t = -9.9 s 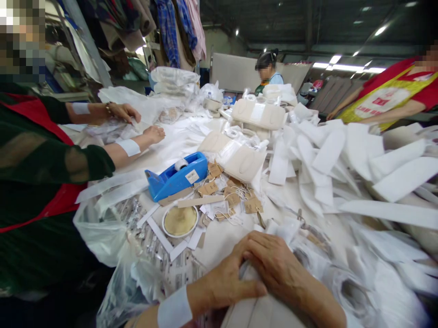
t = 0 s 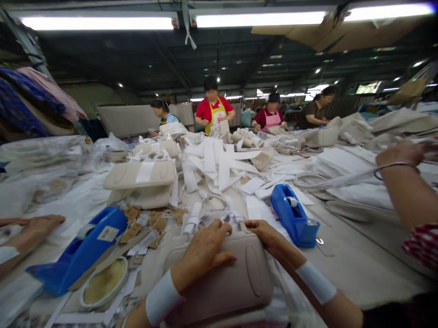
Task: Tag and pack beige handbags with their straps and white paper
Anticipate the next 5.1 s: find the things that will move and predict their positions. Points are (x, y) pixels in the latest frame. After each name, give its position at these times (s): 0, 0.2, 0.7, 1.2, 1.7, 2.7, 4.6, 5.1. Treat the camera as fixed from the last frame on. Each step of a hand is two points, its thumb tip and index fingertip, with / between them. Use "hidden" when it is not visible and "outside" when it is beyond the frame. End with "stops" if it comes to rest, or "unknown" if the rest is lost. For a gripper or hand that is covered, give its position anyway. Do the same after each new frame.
beige handbag with paper-wrapped straps: (220, 275) (219, 275) (217, 279) (207, 288) (212, 296) (212, 280) (183, 254) (188, 256)
left hand: (233, 259)/(231, 233) (230, 261)/(225, 241) (228, 262)/(219, 246) (215, 264)/(207, 245) (224, 265)/(218, 243) (230, 268)/(234, 240) (171, 267)/(172, 259) (175, 260)/(175, 241)
right hand: (242, 233)/(239, 231) (242, 236)/(240, 233) (249, 240)/(246, 239) (224, 254)/(222, 244) (221, 251)/(219, 240) (234, 251)/(232, 238) unknown

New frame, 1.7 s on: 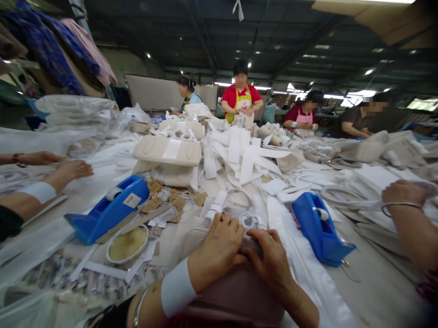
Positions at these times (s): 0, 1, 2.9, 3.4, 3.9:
beige handbag with paper-wrapped straps: (234, 287) (233, 271) (207, 239) (211, 242) (227, 252)
left hand: (247, 260)/(243, 237) (254, 264)/(259, 237) (192, 247)/(193, 240) (196, 241)/(196, 223) (194, 229)/(197, 229)
right hand: (246, 245)/(246, 235) (262, 250)/(256, 235) unknown

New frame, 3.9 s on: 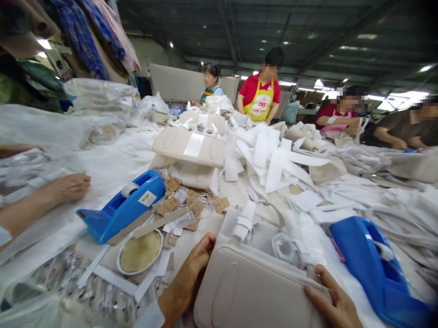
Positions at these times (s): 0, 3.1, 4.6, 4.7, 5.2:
beige handbag with paper-wrapped straps: (259, 287) (258, 271) (257, 282) (258, 280) (257, 290)
right hand: (307, 280)/(310, 268) (290, 262)/(293, 270) (262, 251)/(254, 254) (261, 250)/(254, 256) (256, 250)/(250, 254)

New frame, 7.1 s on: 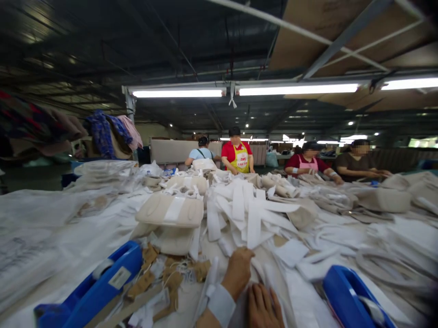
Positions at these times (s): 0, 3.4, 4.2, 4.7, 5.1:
beige handbag with paper-wrapped straps: (243, 308) outside stops
brown hang tag with white string: hidden (195, 235) (265, 303) (257, 298) (264, 290)
left hand: (249, 258)/(257, 258) (246, 247)/(247, 243) (274, 267)/(271, 268) (261, 250)/(259, 255) (246, 240)/(243, 243)
right hand: (254, 308)/(243, 285) (215, 223)/(212, 212) (274, 269)/(269, 271) (263, 251)/(268, 254) (260, 261)/(262, 258)

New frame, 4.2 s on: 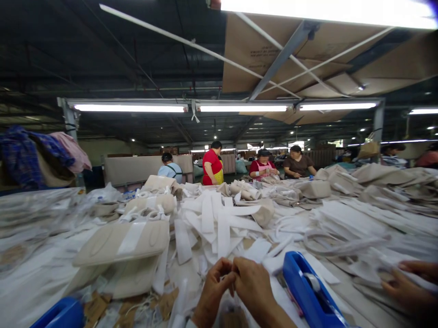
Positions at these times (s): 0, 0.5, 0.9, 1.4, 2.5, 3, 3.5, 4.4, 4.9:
brown hang tag with white string: (231, 316) (223, 314) (229, 303) (222, 283) (219, 271) (217, 271) (221, 281) (213, 276) (215, 273)
left hand: (236, 274)/(235, 276) (225, 260)/(224, 267) (210, 255)/(209, 258) (205, 254)/(208, 258) (209, 259)/(208, 262) (211, 260)/(211, 262) (210, 261)/(211, 264) (208, 258)/(206, 256) (211, 260)/(210, 251)
right hand: (239, 277)/(235, 281) (228, 261)/(232, 263) (225, 273)/(227, 269) (220, 266)/(225, 262) (223, 255)/(226, 255) (225, 260)/(223, 261) (219, 253)/(222, 257) (217, 253)/(223, 259) (214, 256)/(218, 258)

